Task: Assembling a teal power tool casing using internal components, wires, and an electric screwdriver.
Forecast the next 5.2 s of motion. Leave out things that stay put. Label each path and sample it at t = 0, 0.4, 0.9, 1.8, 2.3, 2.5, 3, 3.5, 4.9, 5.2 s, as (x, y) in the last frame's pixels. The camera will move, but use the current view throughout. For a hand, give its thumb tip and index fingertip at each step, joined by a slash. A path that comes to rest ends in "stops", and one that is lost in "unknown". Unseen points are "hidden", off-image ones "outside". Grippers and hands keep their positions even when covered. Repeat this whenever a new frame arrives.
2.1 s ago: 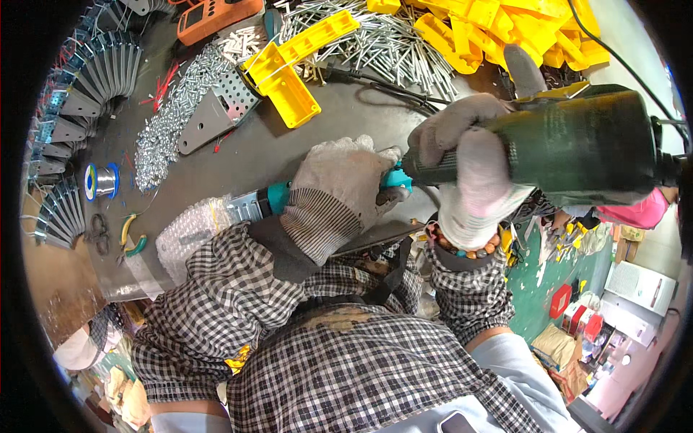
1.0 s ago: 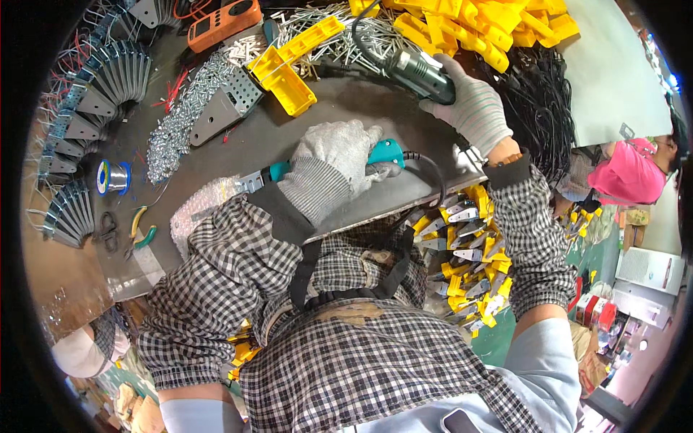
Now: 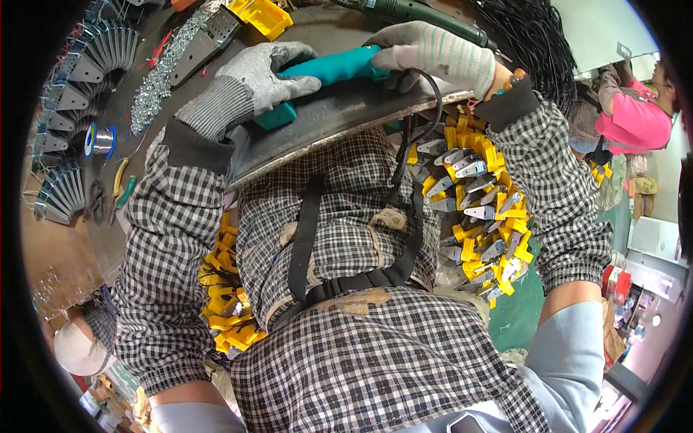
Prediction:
teal corded tool with bubble-wrapped metal plate: (287, 89) (277, 84) (274, 77) (271, 78) (268, 70) (268, 77) (272, 82) (260, 100) (291, 117) (293, 113)
dark green electric screwdriver: (428, 15) (428, 15) (428, 15) (428, 15) (428, 15) (428, 15) (428, 15) (428, 15) (422, 31) outside
left hand: (316, 86)/(305, 61) (314, 74)/(305, 49) (316, 60)/(307, 41) (313, 61)/(305, 45) (308, 85)/(311, 47) (309, 88)/(315, 49) (309, 97)/(315, 53) (305, 120)/(314, 67) (148, 195)/(125, 165) (302, 150)/(309, 77)
right hand: (372, 53)/(366, 48) (353, 65)/(351, 25) (338, 60)/(335, 32) (340, 69)/(335, 39) (340, 82)/(340, 47) (337, 88)/(338, 52) (341, 92)/(345, 59) (340, 107)/(335, 66) (450, 58)/(443, 12) outside

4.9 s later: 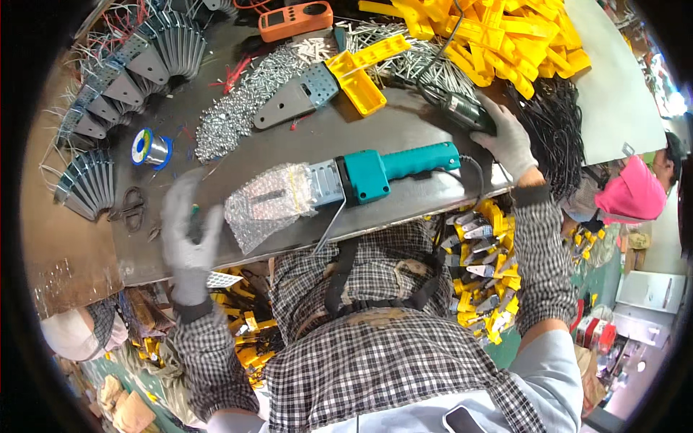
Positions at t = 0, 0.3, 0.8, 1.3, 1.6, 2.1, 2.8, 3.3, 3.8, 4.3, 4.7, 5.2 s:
teal corded tool with bubble-wrapped metal plate: (365, 175) (367, 173) (367, 171) (359, 171) (363, 172) (367, 172) (370, 176) (375, 180) (381, 186) (390, 195) (385, 195) (371, 187)
dark green electric screwdriver: (466, 111) (564, 112) (508, 145) (497, 162) (498, 153) (489, 139) (473, 166) (452, 161) (419, 144) (456, 102) (443, 84) (496, 162)
left hand: (221, 213)/(201, 180) (370, 204)/(388, 150) (367, 196)/(380, 158) (381, 203)/(392, 157) (384, 205)/(393, 175) (379, 210)/(385, 192) (366, 200)/(367, 139) (371, 201)/(367, 141) (382, 216)/(367, 151) (393, 221)/(372, 166) (395, 220)/(369, 161) (341, 218)/(338, 197)
right hand: (483, 137)/(485, 97) (556, 110)/(547, 87) (605, 202)/(492, 83) (400, 158)/(412, 119) (407, 146)/(415, 130) (403, 143)/(412, 130) (376, 170)/(378, 135) (377, 167)/(399, 132) (390, 139)/(397, 80) (405, 94)/(407, 63) (378, 115)/(378, 72) (528, 132)/(515, 129)

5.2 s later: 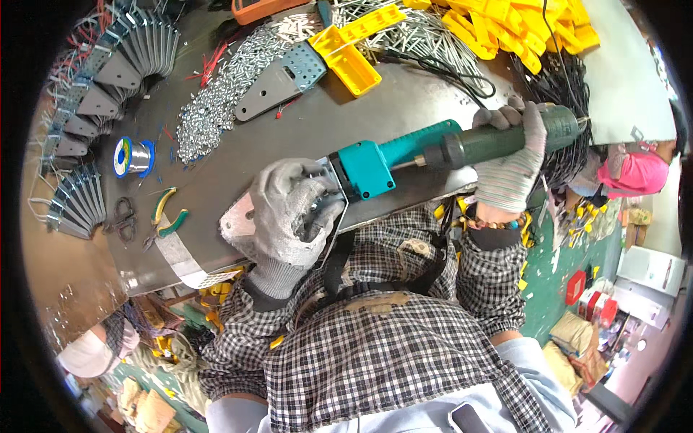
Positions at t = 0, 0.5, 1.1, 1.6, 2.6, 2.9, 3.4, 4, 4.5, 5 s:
teal corded tool with bubble-wrapped metal plate: (363, 171) (350, 173) (345, 174) (347, 173) (357, 177) (356, 178) (356, 175) (356, 163) (331, 138) (319, 128)
dark green electric screwdriver: (500, 140) (492, 136) (489, 137) (492, 131) (479, 96) (476, 98) (479, 101) (477, 88) (486, 109) (486, 109)
left hand: (332, 208)/(327, 187) (329, 203)/(319, 188) (317, 209)/(318, 187) (319, 203)/(314, 178) (340, 207)/(314, 166) (327, 205)/(315, 167) (323, 204)/(318, 165) (372, 181)/(380, 123) (345, 148)/(345, 103) (334, 131)/(321, 104)
right hand: (536, 108)/(520, 103) (518, 104)/(503, 102) (511, 111)/(501, 109) (508, 97)/(497, 101) (483, 64)/(481, 69) (481, 65)/(478, 69) (485, 65)/(482, 71) (470, 101)/(478, 69) (366, 67)/(364, 70) (343, 78)/(340, 66)

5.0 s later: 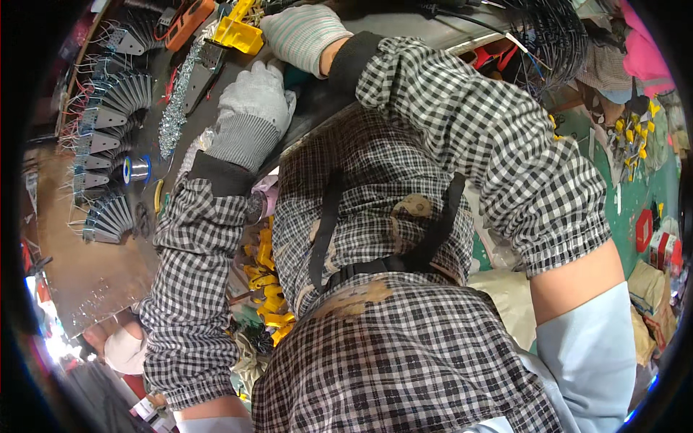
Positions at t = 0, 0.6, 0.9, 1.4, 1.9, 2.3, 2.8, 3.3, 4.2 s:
teal corded tool with bubble-wrapped metal plate: (273, 95) (252, 99) (247, 104) (251, 130) (238, 161) (244, 161) (249, 140) (251, 125) (251, 115)
left hand: (288, 93)/(268, 73) (285, 89)/(275, 73) (284, 91)/(274, 76) (288, 118)/(284, 94) (284, 172)/(276, 147) (296, 159)/(291, 130) (302, 107)/(318, 107) (307, 50)/(325, 89) (286, 46)/(310, 78)
right hand: (276, 40)/(275, 32) (343, 4)/(343, 16) (323, 30)/(327, 26) (321, 71)/(347, 60) (312, 114)/(330, 81) (313, 119)/(333, 88) (312, 65)/(332, 76) (318, 26)/(323, 52) (289, 37)/(318, 50)

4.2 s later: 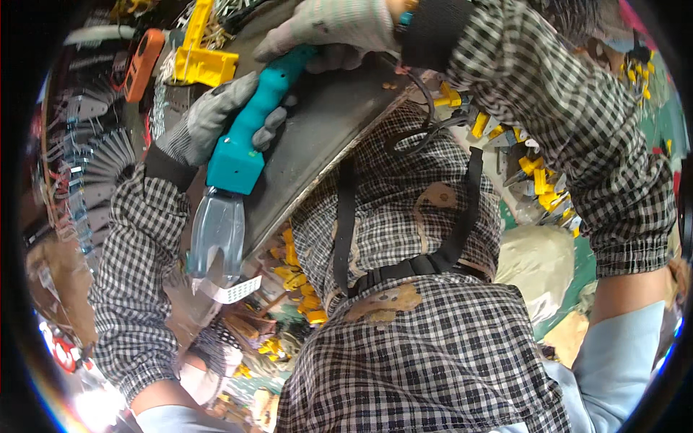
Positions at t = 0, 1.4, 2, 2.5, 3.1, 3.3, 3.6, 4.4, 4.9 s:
teal corded tool with bubble-wrapped metal plate: (236, 162) (273, 141) (270, 143) (276, 138) (263, 144) (237, 142) (234, 144) (281, 179) (284, 182)
left hand: (248, 78)/(285, 100) (312, 83)/(288, 81) (317, 79)/(298, 84) (319, 79)/(299, 78) (290, 66)/(297, 82) (274, 58)/(293, 85) (272, 55)/(289, 85) (329, 111)/(310, 114) (338, 111)/(320, 115)

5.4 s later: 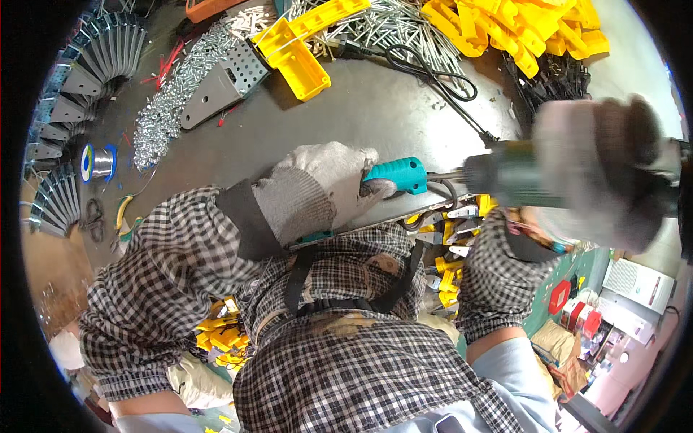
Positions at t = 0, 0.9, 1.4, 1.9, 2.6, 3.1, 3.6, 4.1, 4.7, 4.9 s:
teal corded tool with bubble-wrapped metal plate: (309, 212) (294, 177) (290, 161) (291, 188) (310, 173) (324, 166) (319, 160) (332, 154) (332, 170) (337, 173)
dark green electric screwdriver: (579, 179) (560, 174) (551, 192) (527, 196) (389, 149) (362, 144) (379, 153) (409, 120) (537, 132) (578, 88)
left hand: (376, 187)/(359, 169) (315, 214)/(325, 148) (309, 185)/(318, 134) (304, 204)/(321, 139) (292, 205)/(295, 152) (313, 197)/(298, 172) (318, 149)/(312, 113) (304, 150)/(304, 137) (308, 185)/(304, 132) (264, 214)/(279, 156)
right hand: (619, 166)/(609, 127) (582, 154)/(571, 165) (566, 174)/(557, 185) (563, 176)/(541, 183) (320, 133)/(334, 110) (295, 138)/(313, 89) (272, 128)/(285, 93) (347, 127)/(339, 127) (660, 170)/(575, 7) (533, 80)/(531, 64)

